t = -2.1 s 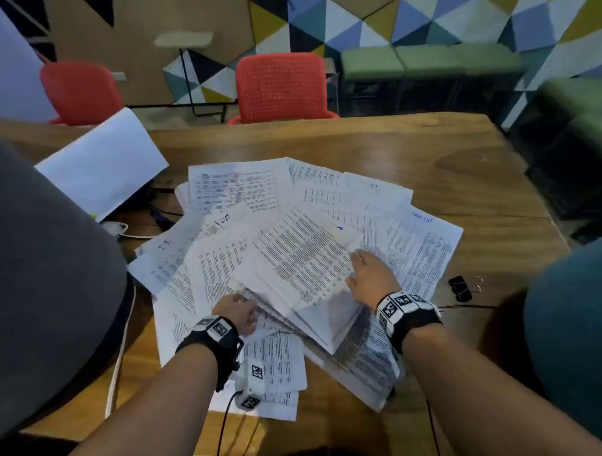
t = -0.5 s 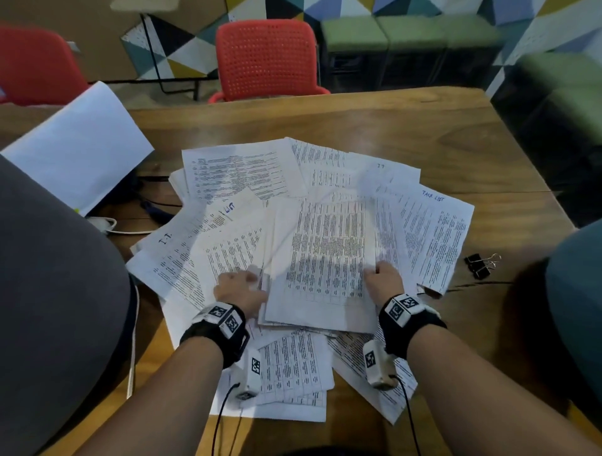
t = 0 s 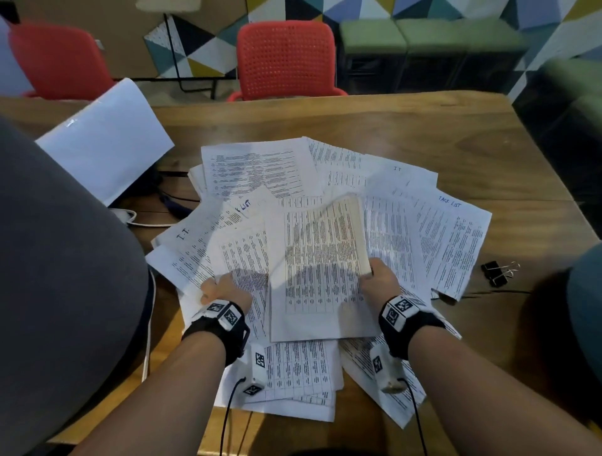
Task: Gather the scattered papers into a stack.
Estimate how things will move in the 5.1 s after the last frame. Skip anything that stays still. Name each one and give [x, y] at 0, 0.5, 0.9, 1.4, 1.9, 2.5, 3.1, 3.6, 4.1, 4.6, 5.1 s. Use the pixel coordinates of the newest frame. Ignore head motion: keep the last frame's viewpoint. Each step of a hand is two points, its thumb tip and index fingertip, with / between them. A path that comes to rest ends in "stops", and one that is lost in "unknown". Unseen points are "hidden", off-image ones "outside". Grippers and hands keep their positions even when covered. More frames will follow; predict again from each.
bunch of printed papers: [318, 268] [295, 280] [301, 272] [306, 266] [291, 269] [270, 282] [297, 258] [326, 223] [332, 232] [308, 245] [288, 252]
printed sheet headed TASK LIST: [386, 362] [386, 362] [385, 329] [395, 267] [334, 158] [276, 249] [302, 258] [332, 225] [333, 234] [306, 245] [285, 253]
printed sheet with small TASK LIST heading: [453, 243] [453, 243] [453, 243] [453, 243] [453, 243] [453, 243] [453, 243] [453, 243] [453, 243] [453, 243] [448, 226]
left hand: [237, 297]/[228, 276] [244, 278]/[228, 277] [257, 281]/[242, 268] [260, 277]/[240, 267] [256, 281]/[236, 276] [217, 278]/[207, 290] [267, 283]/[257, 288] [293, 240]/[287, 254] [311, 255]/[292, 246] [274, 263]/[270, 263] [266, 275]/[257, 281]
right hand: [367, 276]/[359, 262] [344, 277]/[338, 276] [399, 284]/[401, 269] [445, 241]/[441, 247] [380, 165]/[375, 166] [325, 223]/[323, 213] [340, 252]/[345, 236] [371, 231]/[382, 212] [366, 249]/[379, 217] [421, 253]/[437, 238] [399, 267]/[413, 247]

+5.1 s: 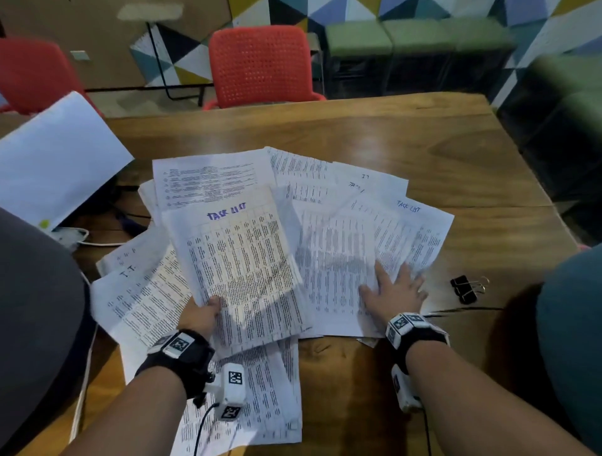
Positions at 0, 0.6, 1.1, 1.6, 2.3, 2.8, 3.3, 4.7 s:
bunch of printed papers: [243, 271] [238, 274] [325, 284] [402, 370] [436, 379] [439, 360] stops
printed sheet headed TASK LIST: [243, 271] [238, 274] [325, 284] [402, 370] [436, 379] [439, 360] stops
bunch of papers headed I.T.: [155, 306] [155, 306] [155, 306] [155, 306] [155, 306] [177, 329] [158, 327] [287, 276]
printed sheet with small TASK LIST heading: [409, 240] [380, 244] stops
left hand: [217, 296]/[211, 302] [209, 296]/[202, 301] [300, 299]/[288, 312] [362, 377]/[366, 351] [328, 340]/[324, 324] [167, 356]/[155, 336] [151, 343]/[119, 334] [264, 288]/[255, 284]
right hand: [362, 284]/[378, 261] [344, 286]/[356, 256] [369, 300]/[373, 280] [476, 399]/[462, 355] [403, 349]/[396, 333] [290, 332]/[294, 347] [246, 340]/[252, 332] [344, 298]/[351, 276]

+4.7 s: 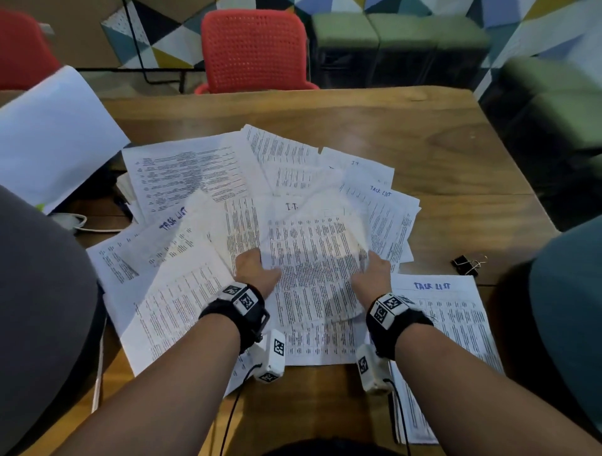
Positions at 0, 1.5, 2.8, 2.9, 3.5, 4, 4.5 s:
bunch of papers headed I.T.: [312, 256] [252, 250] [362, 257] [385, 289] [444, 357] [414, 343] [449, 324]
left hand: [282, 270]/[272, 267] [206, 252]/[183, 226] [310, 259]/[306, 236] [328, 272]/[332, 258] [391, 337]/[388, 335] [364, 319]/[353, 314] [248, 310]/[232, 291]
right hand: [358, 279]/[362, 258] [316, 206]/[312, 200] [418, 262]/[411, 234] [445, 283]/[439, 256] [504, 346]/[502, 315] [423, 311]/[424, 297] [348, 292]/[341, 289]

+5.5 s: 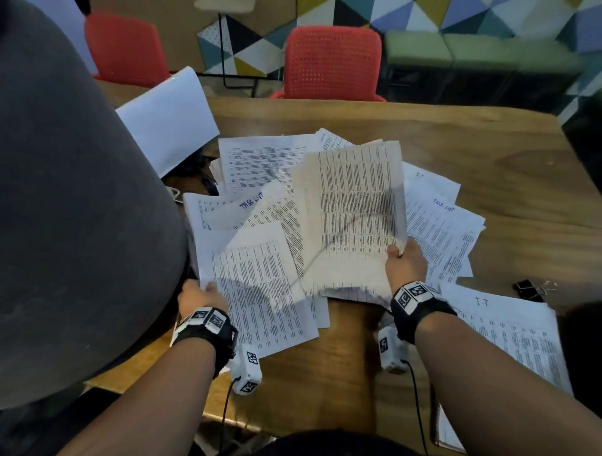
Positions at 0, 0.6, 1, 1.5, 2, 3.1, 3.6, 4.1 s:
bunch of printed papers: [353, 218] [293, 255] [294, 242] [297, 241] [276, 219] [336, 205] [473, 330] [492, 374]
left hand: [210, 283]/[199, 287] [203, 292]/[198, 291] [223, 276]/[218, 270] [254, 253]/[236, 256] [226, 239]/[218, 219] [291, 216]/[282, 201] [432, 322]/[428, 274] [446, 366]/[440, 333]
right hand: [397, 243]/[397, 244] [337, 267]/[337, 267] [348, 267]/[345, 219] [347, 278]/[342, 237] [321, 239]/[343, 207] [393, 222]/[395, 208] [548, 349]/[558, 311] [551, 385]/[566, 353]

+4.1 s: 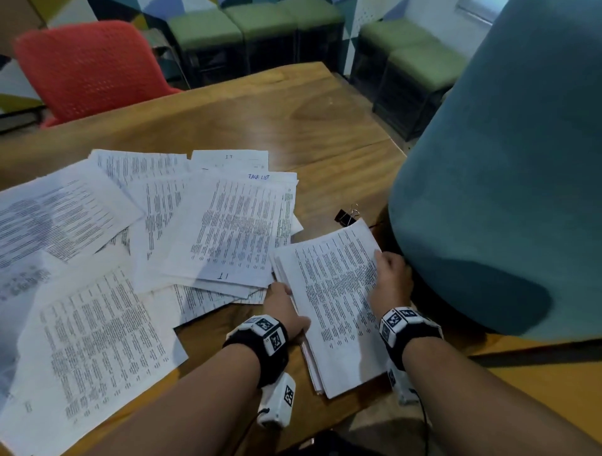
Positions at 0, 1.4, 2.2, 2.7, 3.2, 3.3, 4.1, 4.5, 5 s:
bunch of printed papers: [337, 306] [344, 271] stops
bunch of printed papers: [226, 230] [175, 239] [147, 260] [66, 262] [153, 268] [145, 270] [116, 250] [179, 248] [161, 222]
printed sheet with small TASK LIST heading: hidden [263, 208] [263, 208] [263, 208] [263, 208] [263, 208] [254, 196] [265, 193] [265, 193]
left hand: [304, 322]/[290, 296] [141, 293]/[128, 297] [115, 314]/[102, 325] [52, 334]/[48, 324] [112, 317]/[102, 329] [131, 314]/[110, 326] [99, 301]/[105, 313] [150, 288]/[147, 290] [120, 299]/[121, 277]
right hand: [378, 286]/[378, 255] [247, 253]/[249, 236] [235, 254]/[236, 254] [265, 211]/[260, 214] [230, 258]/[231, 258] [218, 266]/[220, 270] [209, 286]/[192, 273] [251, 243]/[255, 234] [223, 245]/[230, 226]

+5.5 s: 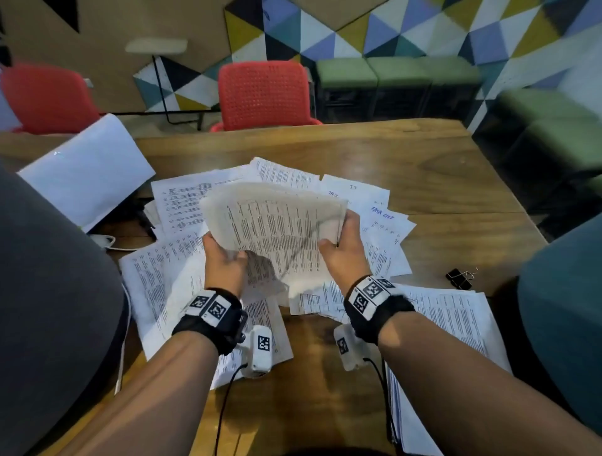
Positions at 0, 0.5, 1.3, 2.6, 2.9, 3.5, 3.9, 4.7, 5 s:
bunch of printed papers: [277, 235] [315, 228] [425, 361] [452, 334] stops
bunch of printed papers: [198, 301] [198, 301] [198, 301] [224, 309] [220, 316] [207, 346] [213, 350] [240, 293] [269, 316]
printed sheet with small TASK LIST heading: [384, 230] [384, 230] [384, 230] [371, 230] [372, 239] [372, 266] stops
left hand: [242, 257]/[226, 228] [266, 253]/[271, 245] [405, 364]/[404, 344] [253, 296]/[221, 268] [240, 288]/[208, 270] [223, 319]/[184, 300] [205, 336]/[155, 321] [172, 276]/[171, 272] [182, 334]/[143, 307]
right hand: [326, 239]/[333, 211] [366, 234]/[367, 237] [494, 361]/[489, 350] [351, 262]/[381, 243] [347, 282]/[351, 251] [338, 318]/[346, 283] [340, 298]/[352, 278] [269, 282]/[274, 270] [305, 301]/[306, 301]

